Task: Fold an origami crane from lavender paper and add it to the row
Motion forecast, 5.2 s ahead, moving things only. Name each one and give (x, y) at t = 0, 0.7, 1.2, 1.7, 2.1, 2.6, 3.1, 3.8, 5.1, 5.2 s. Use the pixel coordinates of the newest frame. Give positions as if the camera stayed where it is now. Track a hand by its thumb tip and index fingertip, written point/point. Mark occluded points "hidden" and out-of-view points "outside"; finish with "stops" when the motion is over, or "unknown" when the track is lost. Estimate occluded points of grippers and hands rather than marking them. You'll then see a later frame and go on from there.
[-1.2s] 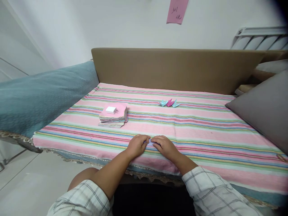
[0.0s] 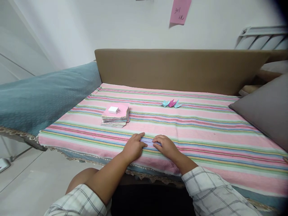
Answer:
left hand: (141, 145)/(147, 146) (146, 152)/(154, 146) (147, 152)/(153, 146) (147, 152)/(153, 147) (147, 152)/(153, 147) (147, 152)/(153, 147) (147, 152)/(153, 147) (144, 152)/(148, 146) (153, 145)/(151, 146) (152, 145)/(151, 146)
right hand: (154, 144)/(152, 142) (154, 145)/(152, 142) (161, 149)/(153, 147) (163, 148)/(158, 149) (166, 150)/(157, 147) (166, 150)/(159, 148) (166, 149)/(160, 146) (156, 151)/(151, 146) (154, 147)/(153, 146) (154, 147)/(153, 146)

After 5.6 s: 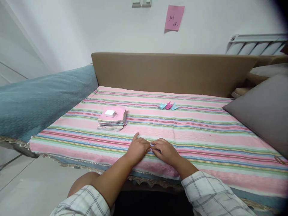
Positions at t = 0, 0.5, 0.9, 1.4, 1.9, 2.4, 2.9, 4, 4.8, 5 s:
left hand: (151, 149)/(151, 148) (150, 148)/(151, 149) (150, 149)/(150, 149) (151, 149)/(151, 149) (150, 149)/(151, 149) (150, 150)/(149, 150) (149, 151)/(150, 146) (150, 149)/(149, 147) (133, 137)/(135, 132) (139, 140)/(138, 135)
right hand: (152, 150)/(150, 150) (152, 144)/(151, 144) (152, 144)/(150, 144) (152, 145)/(151, 145) (153, 147)/(150, 146) (153, 149)/(150, 147) (152, 149)/(150, 148) (152, 148)/(152, 147) (152, 145)/(152, 146) (153, 144)/(152, 144)

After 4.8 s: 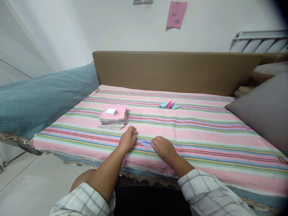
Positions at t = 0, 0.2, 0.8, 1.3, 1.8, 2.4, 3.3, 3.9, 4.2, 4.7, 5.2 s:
lavender origami paper: (147, 143) (147, 142) (151, 138) (152, 136) (153, 137) (153, 136) (152, 137) (150, 140) (149, 138) (149, 140) (151, 143)
left hand: (134, 136)/(136, 131) (140, 139)/(139, 134) (152, 140)/(148, 136) (154, 140)/(148, 137) (154, 140)/(152, 139) (156, 141)/(154, 139) (153, 137)/(145, 135) (153, 138)/(149, 138) (151, 136)/(146, 137) (152, 137)/(147, 137) (155, 142)/(149, 133)
right hand: (153, 144)/(152, 144) (153, 143)/(153, 143) (155, 139)/(154, 140) (153, 137)/(151, 138) (155, 137)/(152, 137) (154, 136)/(153, 137) (154, 138)/(152, 137) (152, 140)/(153, 139) (151, 140)/(149, 145) (152, 140)/(150, 146) (154, 138)/(153, 139)

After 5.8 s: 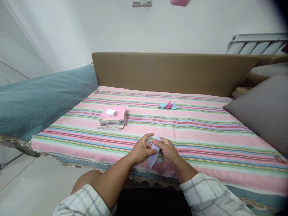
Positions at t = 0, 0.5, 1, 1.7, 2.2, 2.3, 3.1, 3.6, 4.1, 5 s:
lavender origami paper: (155, 150) (157, 142) (157, 141) (152, 137) (152, 140) (151, 140) (154, 148) (155, 150) (149, 143) (151, 147)
left hand: (158, 152)/(153, 135) (158, 148)/(152, 140) (156, 143)/(153, 141) (153, 138)/(150, 141) (153, 140)/(149, 143) (153, 140)/(149, 143) (158, 147)/(153, 150) (159, 151)/(152, 152) (152, 140)/(150, 142) (147, 150)/(152, 147)
right hand: (153, 140)/(153, 143) (158, 135)/(158, 137) (159, 134)/(158, 135) (153, 139)/(154, 142) (153, 140)/(153, 143) (153, 141)/(152, 142) (153, 141)/(155, 144) (159, 134)/(157, 137) (151, 143)/(151, 143) (156, 147)/(152, 147)

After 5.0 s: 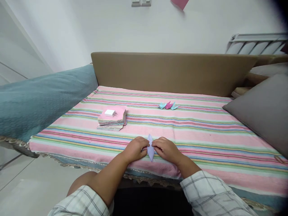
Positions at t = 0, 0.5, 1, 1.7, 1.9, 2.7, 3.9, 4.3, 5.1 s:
left hand: (146, 150)/(151, 147) (147, 154)/(152, 149) (149, 151)/(152, 148) (149, 147)/(150, 147) (149, 147)/(150, 148) (148, 143)/(147, 148) (148, 144)/(146, 147) (148, 143)/(148, 143) (148, 143)/(149, 141)
right hand: (155, 148)/(151, 147) (156, 151)/(150, 148) (155, 150)/(150, 148) (154, 149)/(152, 147) (153, 147)/(152, 147) (153, 143)/(153, 146) (153, 143)/(155, 146) (153, 143)/(154, 142) (152, 143)/(152, 141)

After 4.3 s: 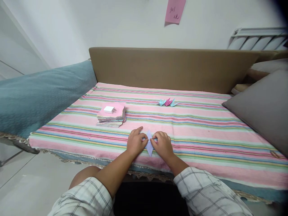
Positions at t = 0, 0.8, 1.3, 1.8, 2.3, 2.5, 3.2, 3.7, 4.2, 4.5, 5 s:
left hand: (147, 140)/(147, 139) (147, 140)/(148, 137) (147, 140)/(147, 137) (147, 139)/(151, 137) (148, 140)/(150, 137) (150, 141)/(150, 141) (150, 146)/(153, 143) stops
right hand: (152, 139)/(153, 139) (151, 140)/(151, 138) (151, 139)/(150, 135) (151, 139)/(151, 133) (152, 139)/(151, 137) (152, 140)/(150, 135) (153, 138)/(150, 135) (154, 140)/(147, 137) (154, 139)/(148, 131) (157, 140)/(150, 139) (158, 143)/(151, 142)

